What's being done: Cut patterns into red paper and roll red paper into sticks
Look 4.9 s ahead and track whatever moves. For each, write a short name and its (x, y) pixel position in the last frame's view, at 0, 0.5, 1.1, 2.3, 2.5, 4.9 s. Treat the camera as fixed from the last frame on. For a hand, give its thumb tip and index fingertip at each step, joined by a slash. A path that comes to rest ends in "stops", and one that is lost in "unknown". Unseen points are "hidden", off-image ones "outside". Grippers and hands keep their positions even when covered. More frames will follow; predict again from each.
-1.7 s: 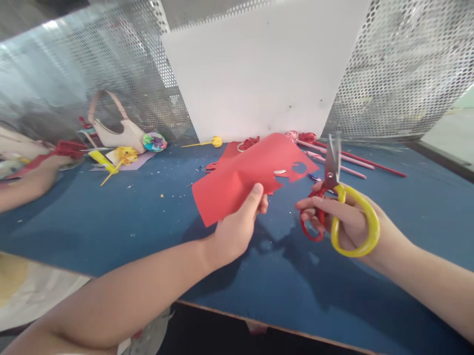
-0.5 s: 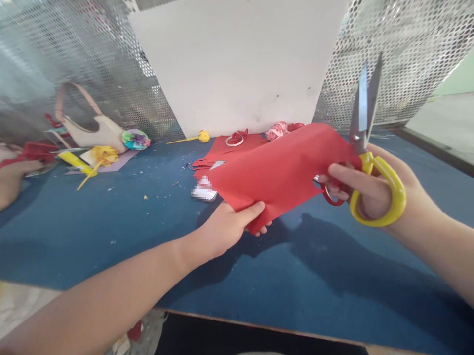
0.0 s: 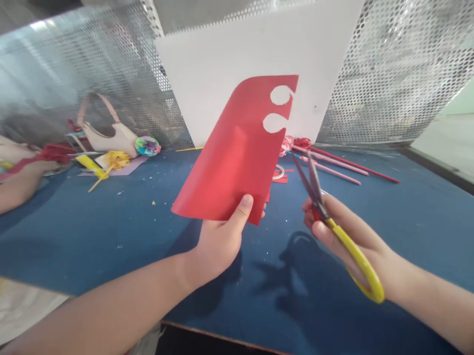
red paper sheet with round cutouts: (272, 181) (257, 174) (263, 184) (266, 186) (264, 187) hidden
scissors with yellow and red handles: (326, 219) (323, 220) (327, 221) (332, 224) stops
right hand: (314, 225)/(305, 213) (311, 233)/(300, 212) (316, 232)/(299, 196) (328, 237)/(313, 238) (331, 234)/(311, 239) (323, 236)/(319, 239)

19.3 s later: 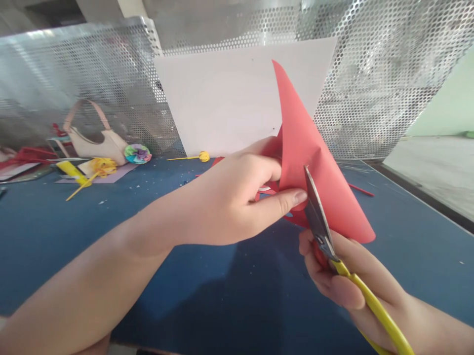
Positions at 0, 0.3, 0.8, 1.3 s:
red paper sheet with round cutouts: (311, 168) (311, 169) (303, 177) (297, 170)
scissors with yellow and red handles: (333, 258) (332, 258) (330, 255) (323, 268)
left hand: (311, 193)/(291, 213) (306, 195)/(298, 209) (294, 160)/(251, 186) (284, 165)/(255, 193)
right hand: (340, 297)/(302, 259) (325, 291)/(299, 258) (322, 288)/(300, 257) (332, 294)/(293, 264)

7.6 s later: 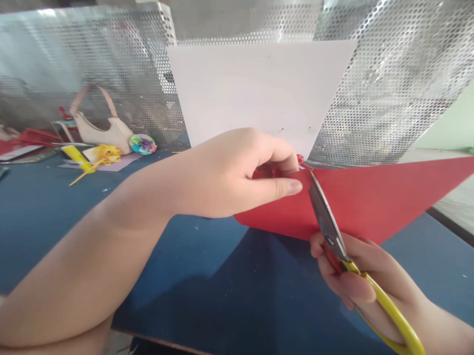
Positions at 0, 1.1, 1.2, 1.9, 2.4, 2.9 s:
red paper sheet with round cutouts: (354, 200) (326, 195) (318, 200) (308, 210) (307, 213) (305, 217)
scissors with yellow and red handles: (345, 260) (365, 264) (364, 262) (361, 262) (359, 263) (356, 263)
left hand: (296, 185)/(289, 196) (320, 158)/(309, 164) (319, 159)/(314, 157) (335, 152)/(351, 159) (311, 163)/(340, 160) (309, 156)/(332, 154)
right hand: (365, 299)/(313, 261) (381, 296)/(313, 251) (378, 298)/(312, 251) (394, 330)/(335, 280) (425, 354)/(332, 281) (385, 336)/(326, 279)

